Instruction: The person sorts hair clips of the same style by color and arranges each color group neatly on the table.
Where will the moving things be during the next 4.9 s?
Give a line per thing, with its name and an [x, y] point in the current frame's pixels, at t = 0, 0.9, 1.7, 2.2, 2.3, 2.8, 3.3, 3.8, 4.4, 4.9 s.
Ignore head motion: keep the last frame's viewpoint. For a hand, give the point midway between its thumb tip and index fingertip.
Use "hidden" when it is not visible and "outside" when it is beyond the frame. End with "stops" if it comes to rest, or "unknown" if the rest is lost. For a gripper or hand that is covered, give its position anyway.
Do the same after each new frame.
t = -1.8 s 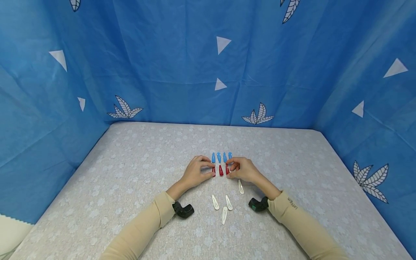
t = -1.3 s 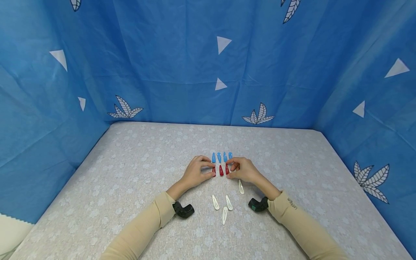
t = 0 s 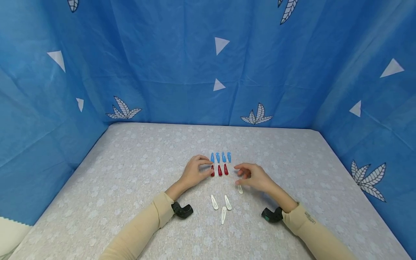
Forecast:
white snap hair clip: [214, 202] [214, 202] [214, 202] [214, 201] [214, 201] [214, 201] [213, 198] [213, 186] stops
white snap hair clip: [240, 188] [240, 188] [240, 188] [240, 187] [240, 187] [240, 187] [240, 185] [230, 183] [222, 184] [221, 185]
left hand: [213, 169] [217, 192] [215, 204] [215, 205] [215, 205] [215, 204] [214, 201] [213, 188] stops
right hand: [235, 177] [239, 187] [239, 189] [238, 190] [238, 190] [238, 190] [238, 187] [228, 185] [221, 187] [220, 187]

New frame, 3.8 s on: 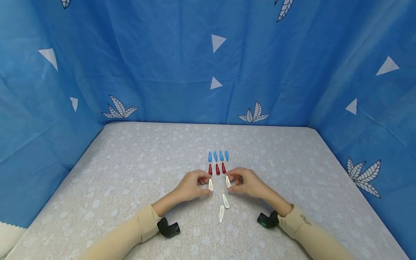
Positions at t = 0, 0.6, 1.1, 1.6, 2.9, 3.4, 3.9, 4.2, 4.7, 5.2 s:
white snap hair clip: [228, 182] [220, 183] stops
right hand: [226, 184] [218, 186] [217, 186] [217, 186] [223, 189] [224, 200] [224, 203] [223, 204] [223, 204] [225, 199]

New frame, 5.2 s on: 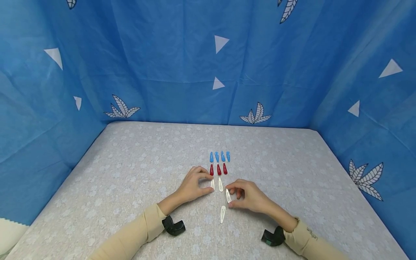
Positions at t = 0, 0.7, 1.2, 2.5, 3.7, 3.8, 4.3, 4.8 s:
white snap hair clip: [228, 196] [229, 183] stops
right hand: [226, 199] [228, 186] [227, 184] [227, 185] [221, 219] stops

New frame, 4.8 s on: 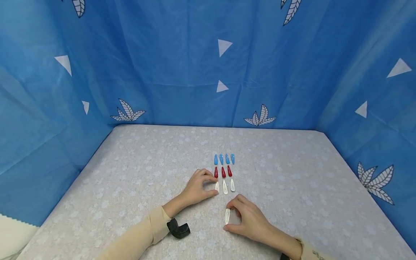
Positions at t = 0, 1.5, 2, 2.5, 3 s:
white snap hair clip: [228, 216] [237, 190] [239, 180] [238, 183] hidden
right hand: [225, 221] [235, 194] [238, 183] [237, 186] unknown

